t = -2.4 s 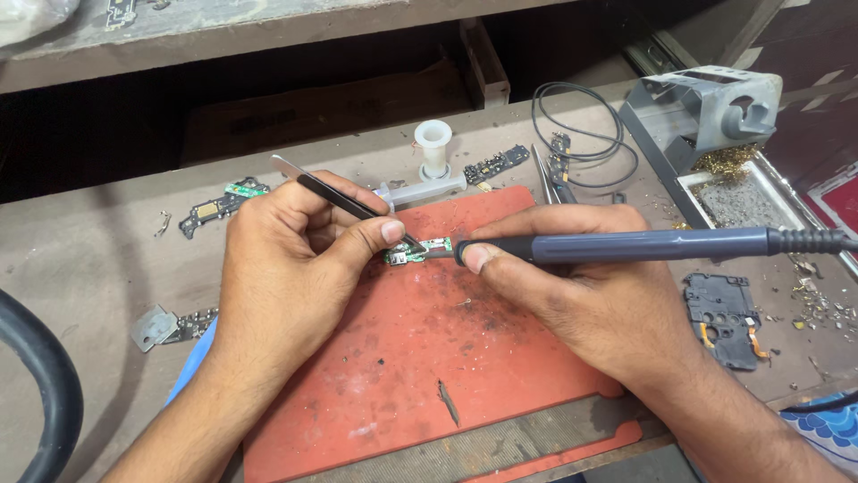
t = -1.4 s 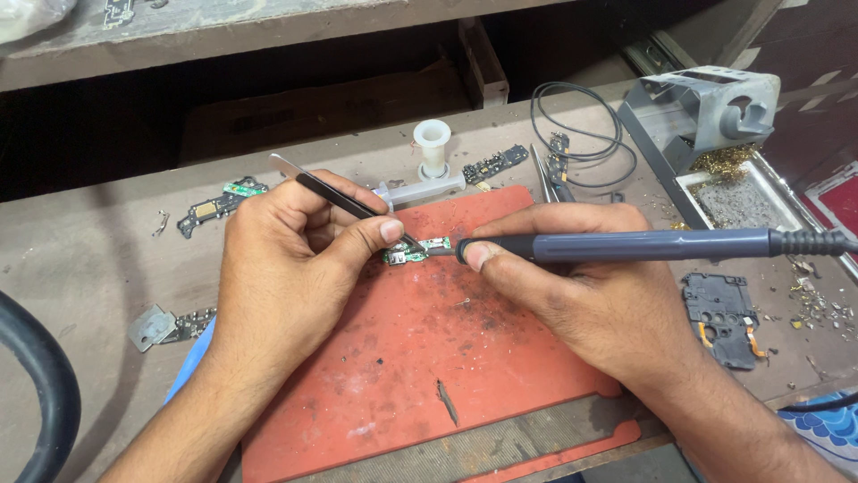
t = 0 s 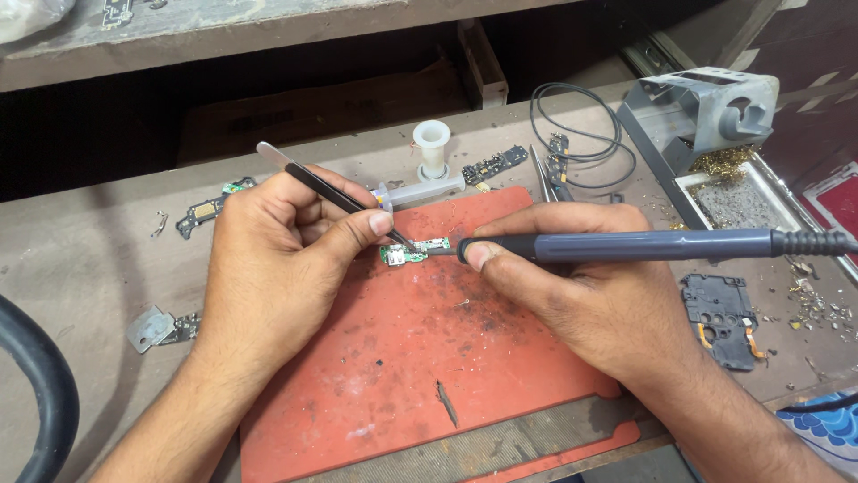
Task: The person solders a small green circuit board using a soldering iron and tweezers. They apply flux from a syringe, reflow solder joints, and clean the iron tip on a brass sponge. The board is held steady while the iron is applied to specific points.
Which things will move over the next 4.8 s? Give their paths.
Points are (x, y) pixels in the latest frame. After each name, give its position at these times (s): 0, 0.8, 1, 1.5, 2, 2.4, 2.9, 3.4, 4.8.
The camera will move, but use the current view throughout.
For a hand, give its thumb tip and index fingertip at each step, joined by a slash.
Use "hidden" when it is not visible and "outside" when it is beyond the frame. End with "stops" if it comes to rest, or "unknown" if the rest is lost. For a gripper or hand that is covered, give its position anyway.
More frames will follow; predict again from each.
right hand: (480, 256)/(480, 246) (482, 258)/(479, 248) (481, 254)/(480, 242) (482, 250)/(483, 235) (480, 250)/(482, 235) (482, 251)/(480, 237) (471, 247)/(469, 235) (482, 249)/(476, 222) (487, 251)/(487, 240)

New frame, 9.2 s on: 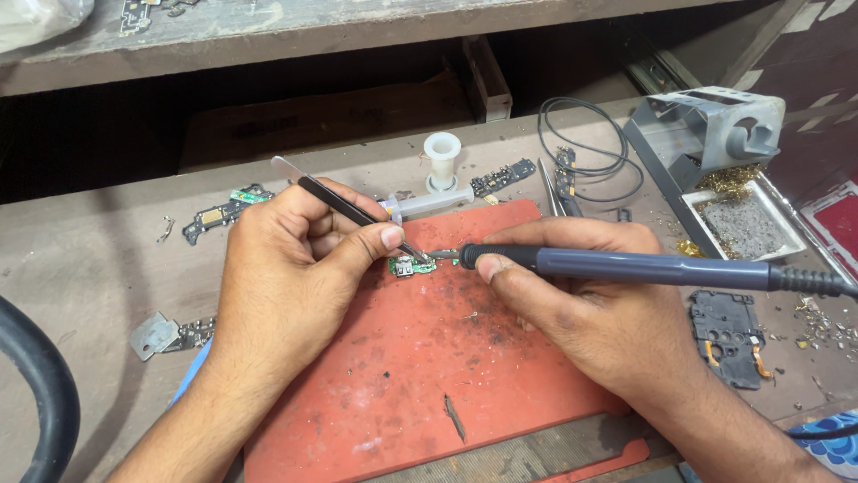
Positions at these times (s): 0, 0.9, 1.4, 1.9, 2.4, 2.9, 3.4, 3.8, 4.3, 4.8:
blue-grey soldering iron: (617, 266) (619, 264) (619, 264) (620, 265) (628, 262) stops

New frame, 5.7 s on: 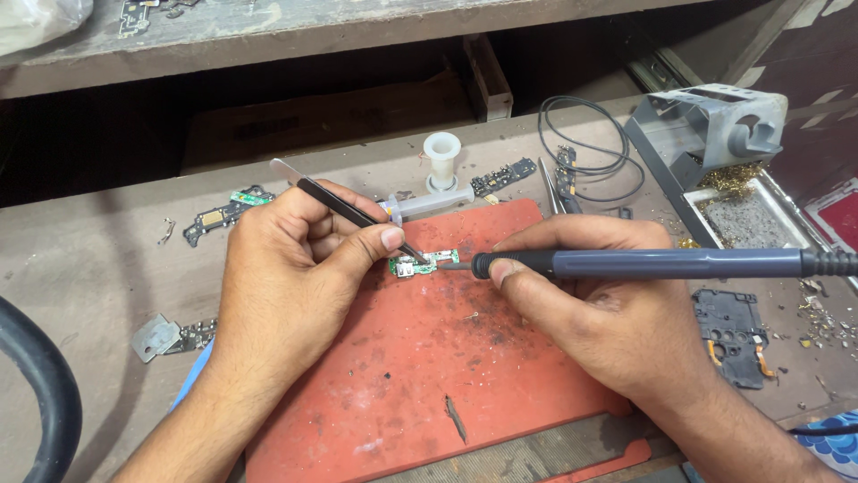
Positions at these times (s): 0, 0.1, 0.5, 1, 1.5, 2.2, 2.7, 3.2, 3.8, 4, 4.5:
blue-grey soldering iron: (638, 263) (638, 264) (636, 263) (641, 263) (638, 263) (639, 263) (624, 267) stops
right hand: (502, 271)/(500, 261) (503, 269)/(501, 263) (501, 270)/(499, 264) (505, 269)/(502, 263) (505, 270)/(503, 264) (504, 270)/(502, 264) (491, 275)/(489, 262) stops

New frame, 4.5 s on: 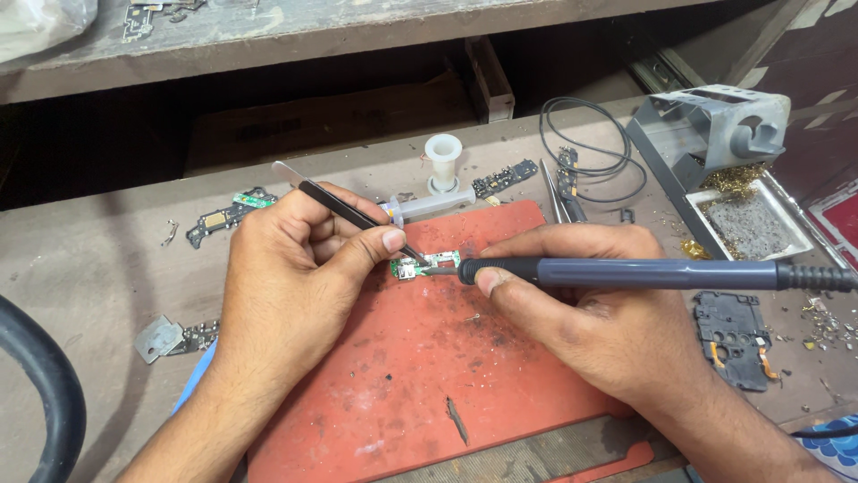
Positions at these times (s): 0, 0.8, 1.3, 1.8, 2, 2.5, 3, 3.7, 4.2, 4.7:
blue-grey soldering iron: (619, 272) (648, 264) (666, 264) (660, 266) (659, 265) (643, 273) (650, 275) (658, 275) stops
metal tweezers: (351, 212) (349, 212) (339, 201) (353, 206) (355, 205) (352, 201) (347, 198) (345, 198) (364, 203) (347, 192)
left hand: (396, 237)/(386, 224) (394, 234)/(381, 225) (385, 229)/(379, 213) (399, 232)/(392, 225) (401, 231)/(391, 226) (395, 226)/(391, 218) (396, 220)/(388, 212) (395, 215)/(370, 206) (407, 232)/(382, 194) (394, 220)/(372, 183)
right hand: (488, 281)/(486, 265) (504, 258)/(503, 246) (531, 236)/(516, 214) (526, 239)/(513, 214) (524, 238)/(514, 213) (507, 254)/(506, 242) (513, 257)/(511, 250) (523, 245)/(521, 225) stops

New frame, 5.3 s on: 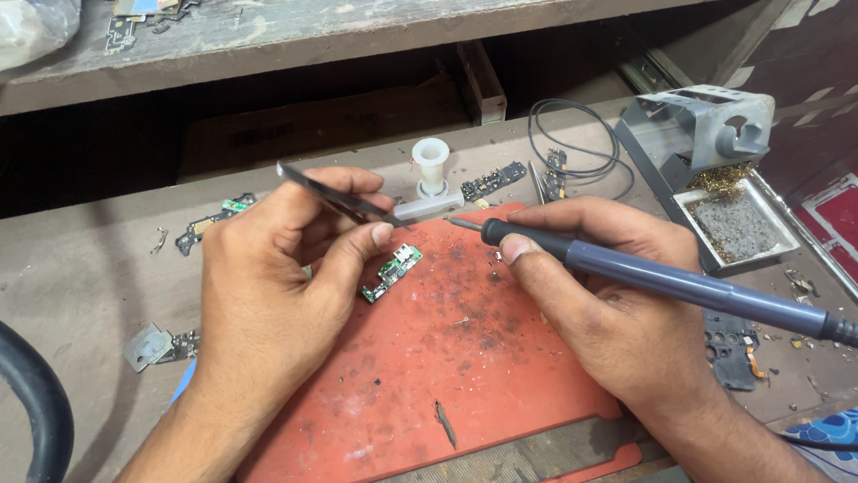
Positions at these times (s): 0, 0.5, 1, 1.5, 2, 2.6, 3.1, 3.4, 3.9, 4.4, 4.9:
blue-grey soldering iron: (648, 275) (645, 275) (642, 277) (643, 276) (663, 277) (685, 276) (676, 276) (673, 276) (640, 277) (634, 279) (629, 280)
metal tweezers: (341, 200) (359, 204) (365, 203) (348, 193) (403, 228) (434, 302) stops
flux syringe with blue label: (398, 212) (398, 212) (398, 212) (398, 212) (398, 212) (386, 216) (353, 165) (264, 128) (285, 155) (334, 192) (350, 213)
left hand: (372, 228)/(375, 188) (402, 238)/(375, 228) (411, 233)/(382, 232) (392, 222)/(376, 208) (398, 255)/(401, 187) (382, 245)/(392, 203) (334, 207)/(327, 110) (285, 179)/(55, 16) (309, 194)/(94, 43) (344, 220)/(213, 55) (346, 229)/(273, 97)
right hand: (514, 249)/(511, 226) (514, 250)/(511, 227) (508, 250)/(508, 228) (511, 253)/(508, 233) (532, 234)/(523, 208) (557, 210)/(553, 184) (551, 215)/(547, 188) (547, 214)/(542, 190) (510, 252)/(503, 238) (502, 252)/(500, 242) (501, 255)/(501, 246)

